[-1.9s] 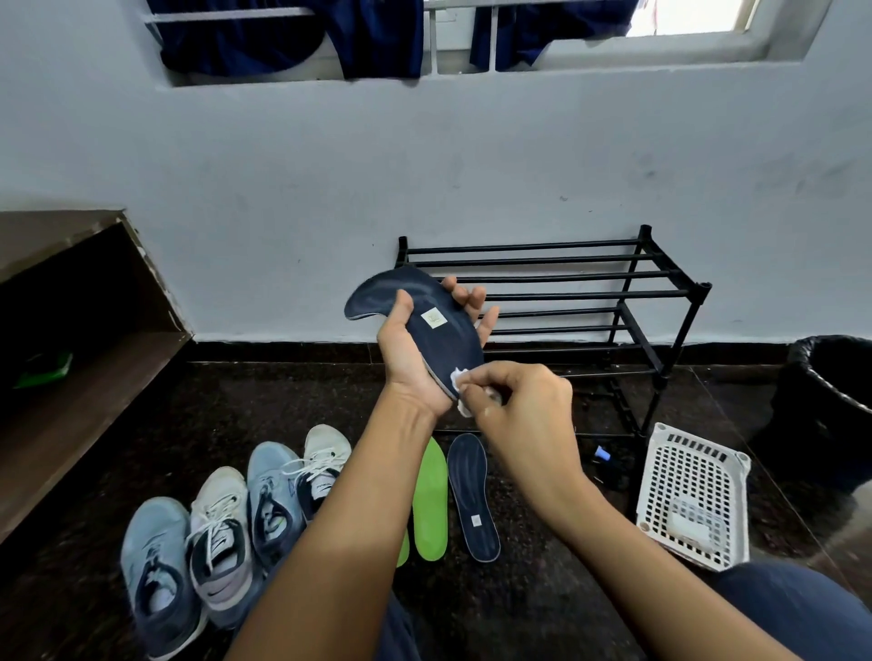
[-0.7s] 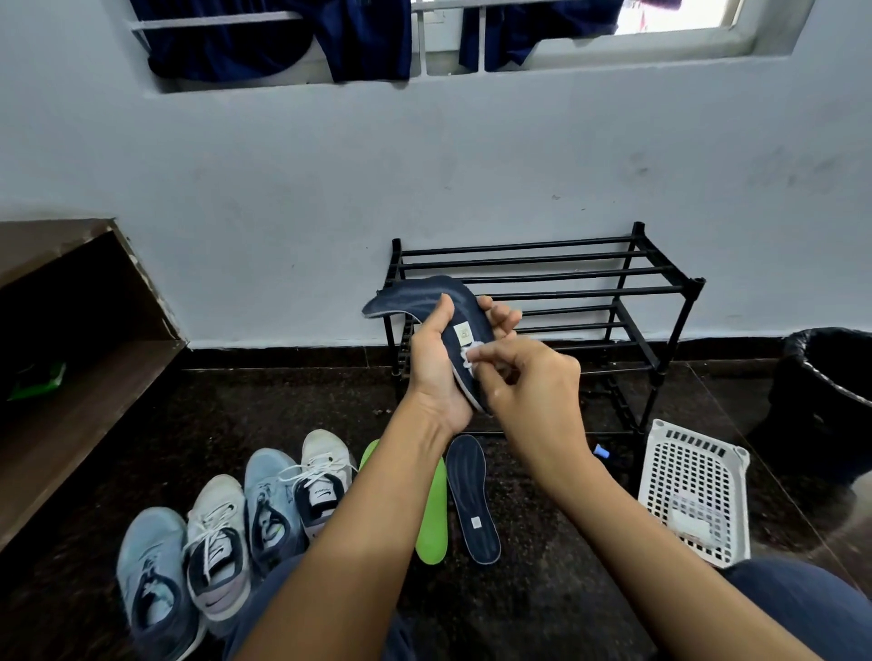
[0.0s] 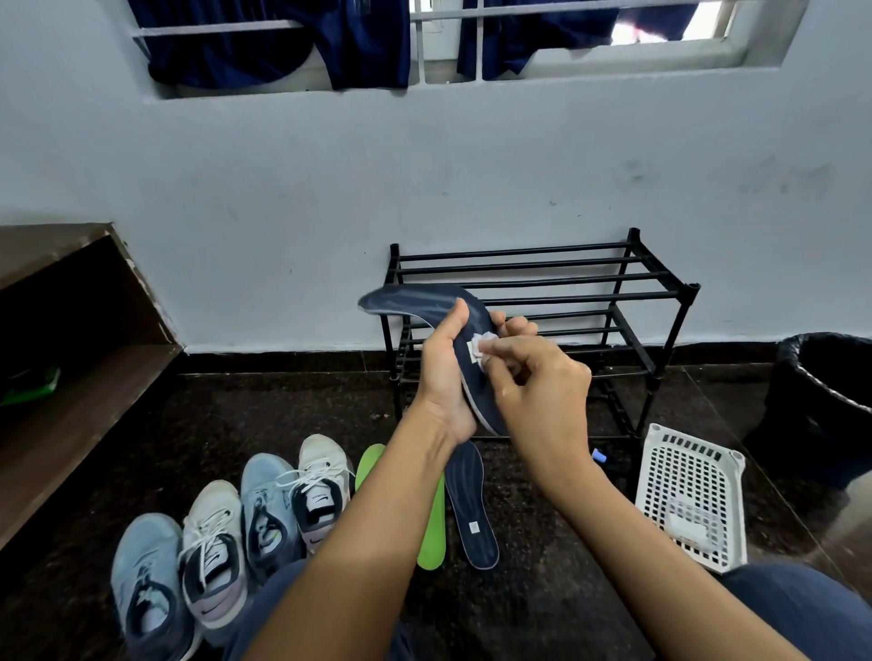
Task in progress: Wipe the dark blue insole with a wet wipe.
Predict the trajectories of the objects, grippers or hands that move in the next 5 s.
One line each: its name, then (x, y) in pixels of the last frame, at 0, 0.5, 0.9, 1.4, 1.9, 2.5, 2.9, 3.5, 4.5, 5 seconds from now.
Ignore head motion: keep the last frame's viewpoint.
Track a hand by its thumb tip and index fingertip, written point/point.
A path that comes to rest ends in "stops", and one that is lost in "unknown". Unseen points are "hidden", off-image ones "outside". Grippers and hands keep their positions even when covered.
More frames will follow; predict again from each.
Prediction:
dark blue insole: (459, 313) (449, 320) (449, 323) (439, 325) (421, 319) (440, 326) (426, 310) (442, 325) (431, 317) (425, 318)
white wet wipe: (484, 345) (483, 346) (467, 378) (451, 382) (438, 384) (443, 365) (442, 361) (447, 365) (451, 379) (437, 388)
left hand: (468, 300)/(505, 326) (465, 298)/(494, 324) (453, 299)/(489, 316) (443, 298)/(480, 313) (428, 291)/(470, 307) (440, 304)/(481, 313) (441, 304)/(480, 310) (443, 304)/(481, 306) (438, 294)/(474, 304) (430, 292)/(463, 304)
right hand: (492, 356)/(483, 342) (498, 359)/(487, 345) (475, 382)/(462, 371) (458, 389)/(446, 378) (449, 397)/(434, 383) (450, 375)/(438, 363) (449, 371)/(438, 360) (460, 375)/(444, 365) (467, 390)/(451, 378) (446, 397)/(433, 389)

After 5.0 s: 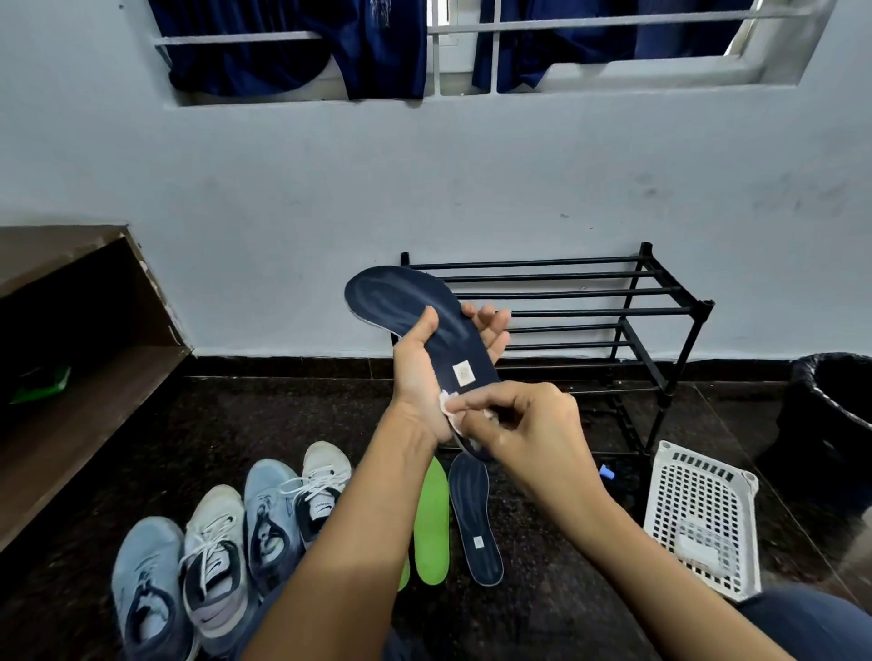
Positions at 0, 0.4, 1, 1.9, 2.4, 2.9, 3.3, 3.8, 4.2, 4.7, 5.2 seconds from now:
dark blue insole: (439, 331) (476, 336) (479, 337) (468, 345) (447, 339) (435, 341) (457, 338) (464, 342) (460, 336) (468, 333) (463, 330)
white wet wipe: (450, 403) (475, 368) (492, 355) (523, 336) (502, 368) (485, 404) (493, 373) (502, 360) (497, 364) (503, 363) (483, 380)
left hand: (444, 305)/(478, 318) (479, 317)/(521, 337) (488, 312)/(528, 333) (478, 307)/(501, 341) (450, 293)/(491, 313) (427, 296)/(465, 312) (457, 300)/(497, 317) (471, 309)/(502, 322) (471, 308)/(503, 323) (483, 308)/(516, 320) (474, 305)/(509, 320)
right hand: (459, 412)/(446, 404) (489, 383)/(476, 367) (506, 365)/(498, 351) (520, 351)/(522, 329) (505, 378)/(504, 343) (482, 414)/(471, 393) (497, 383)/(491, 375) (508, 366)/(504, 351) (495, 358)/(500, 346) (499, 352)/(503, 353) (483, 372)/(483, 370)

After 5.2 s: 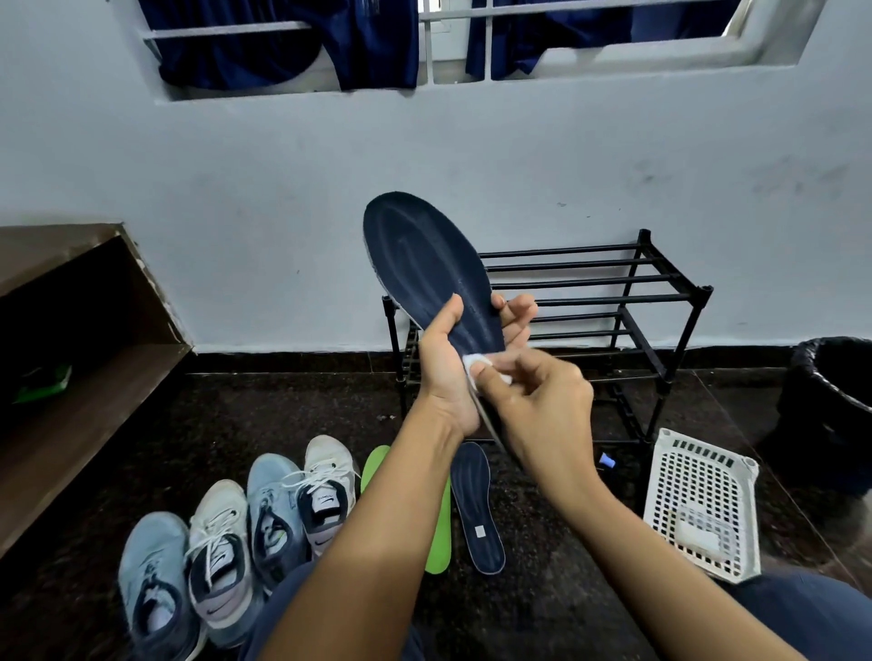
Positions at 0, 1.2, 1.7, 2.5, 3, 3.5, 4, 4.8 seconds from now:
dark blue insole: (458, 319) (428, 322) (451, 332) (459, 331) (470, 330) (463, 329) (472, 341) (470, 337)
white wet wipe: (478, 368) (473, 400) (466, 386) (470, 381) (497, 344) (475, 381) (500, 352) (485, 357)
left hand: (469, 294)/(503, 308) (427, 292)/(458, 297) (454, 300)/(491, 310) (467, 305)/(498, 314) (484, 306)/(525, 314) (476, 313)/(511, 325) (486, 314)/(529, 322) (481, 312)/(525, 320)
right hand: (478, 360)/(478, 358) (471, 390)/(475, 398) (464, 378)/(469, 381) (471, 372)/(469, 373) (499, 332)/(502, 332) (475, 374)/(473, 374) (500, 340)/(502, 345) (490, 351)/(488, 347)

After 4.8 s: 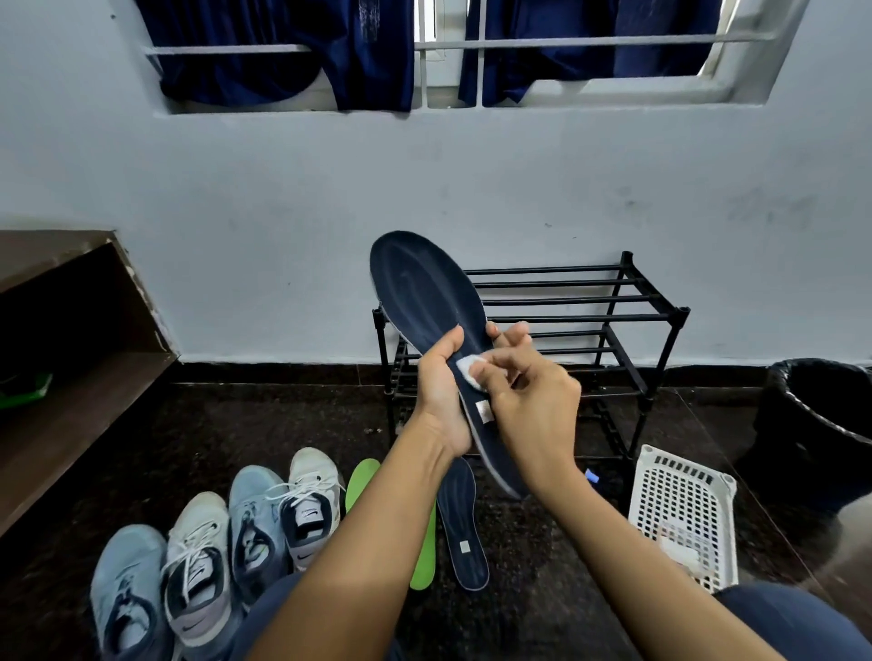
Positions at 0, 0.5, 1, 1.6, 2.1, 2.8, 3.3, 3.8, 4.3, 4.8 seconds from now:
dark blue insole: (456, 350) (451, 352) (458, 347) (468, 345) (450, 344) (448, 347) (433, 347) (421, 345) (448, 349) (459, 352)
white wet wipe: (470, 369) (455, 397) (466, 378) (481, 362) (454, 396) (470, 387) (457, 403) (438, 405) (452, 391) (473, 358)
left hand: (467, 327)/(508, 335) (456, 324)/(489, 331) (468, 320)/(500, 331) (475, 325)/(522, 332) (460, 322)/(492, 331) (457, 318)/(489, 329) (438, 310)/(469, 319) (423, 308)/(453, 317) (454, 319)/(496, 330) (465, 326)/(519, 339)
right hand: (475, 364)/(473, 360) (454, 392)/(452, 392) (473, 365)/(475, 367) (487, 357)/(487, 353) (455, 391)/(453, 387) (472, 373)/(474, 372) (457, 390)/(457, 393) (440, 400)/(438, 398) (452, 388)/(449, 383) (479, 350)/(477, 348)

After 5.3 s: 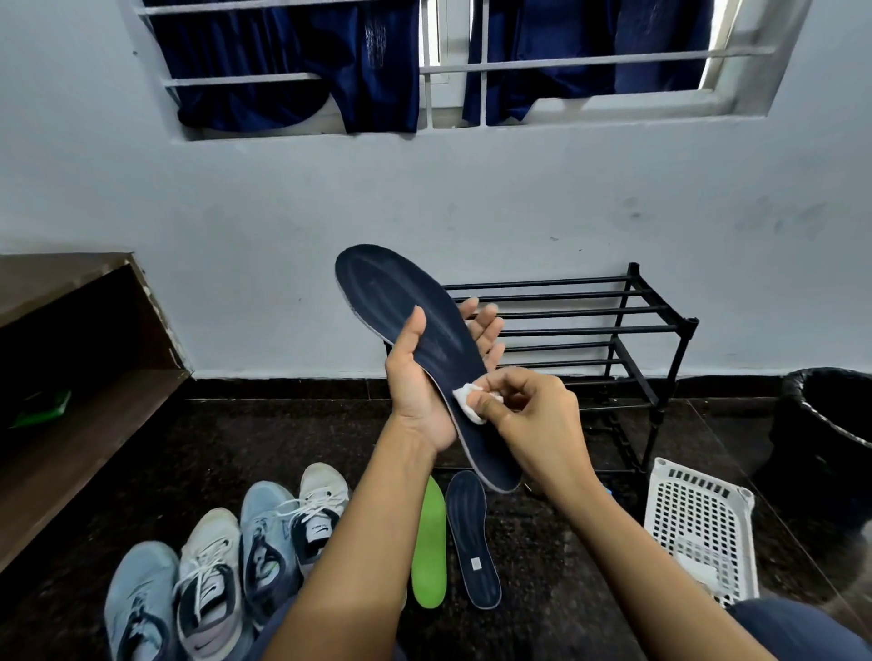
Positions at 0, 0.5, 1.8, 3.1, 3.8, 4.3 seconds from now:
dark blue insole: (437, 356) (431, 366) (464, 378) (471, 381) stops
white wet wipe: (467, 401) (467, 407) (473, 400) (478, 396) (485, 379) (487, 376)
left hand: (429, 307)/(483, 308) (406, 303)/(457, 300) (456, 322)/(506, 345) (461, 324)/(516, 347) stops
right hand: (468, 395)/(471, 397) (465, 398)/(470, 403) (473, 385)/(475, 392) (479, 385)/(481, 390) (487, 366)/(491, 374) (490, 364)/(492, 378)

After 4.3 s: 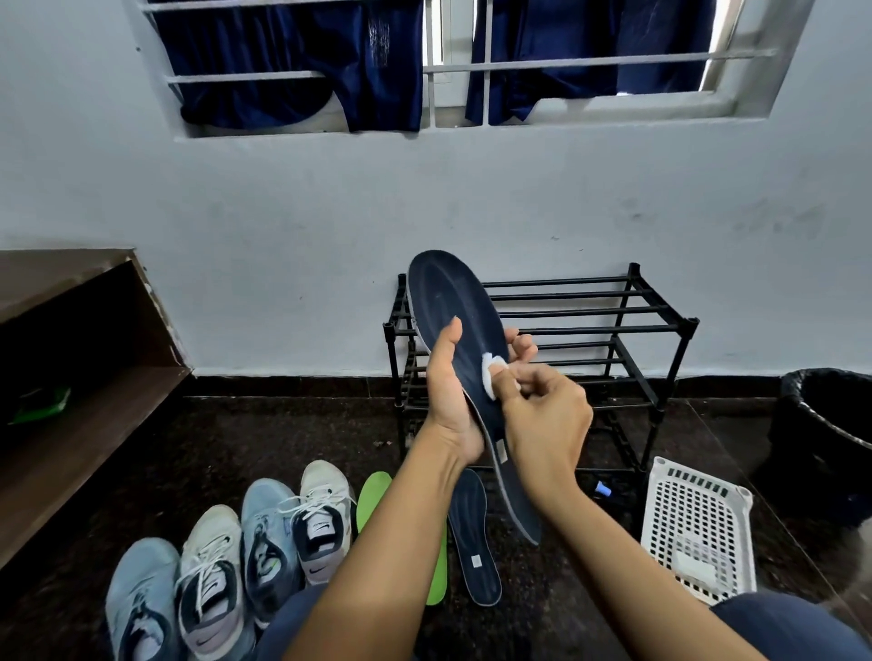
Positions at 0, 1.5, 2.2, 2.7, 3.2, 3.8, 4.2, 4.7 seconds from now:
dark blue insole: (478, 377) (477, 377) (481, 380) (472, 387) (476, 398) (482, 413) (487, 419) (481, 410)
white wet wipe: (492, 373) (475, 389) (490, 370) (471, 392) (479, 381) (461, 395) (465, 383) (467, 389)
left hand: (466, 321)/(519, 341) (468, 327)/(516, 338) (495, 318)/(524, 332) (452, 314)/(507, 315) (457, 313)/(513, 331) (456, 310)/(515, 332) (462, 318)/(527, 337) (456, 310)/(521, 333)
right hand: (495, 361)/(497, 375) (478, 374)/(482, 390) (492, 350)/(503, 368) (471, 375)/(484, 397) (480, 368)/(486, 384) (467, 390)/(465, 388) (471, 375)/(471, 375) (467, 377)/(472, 382)

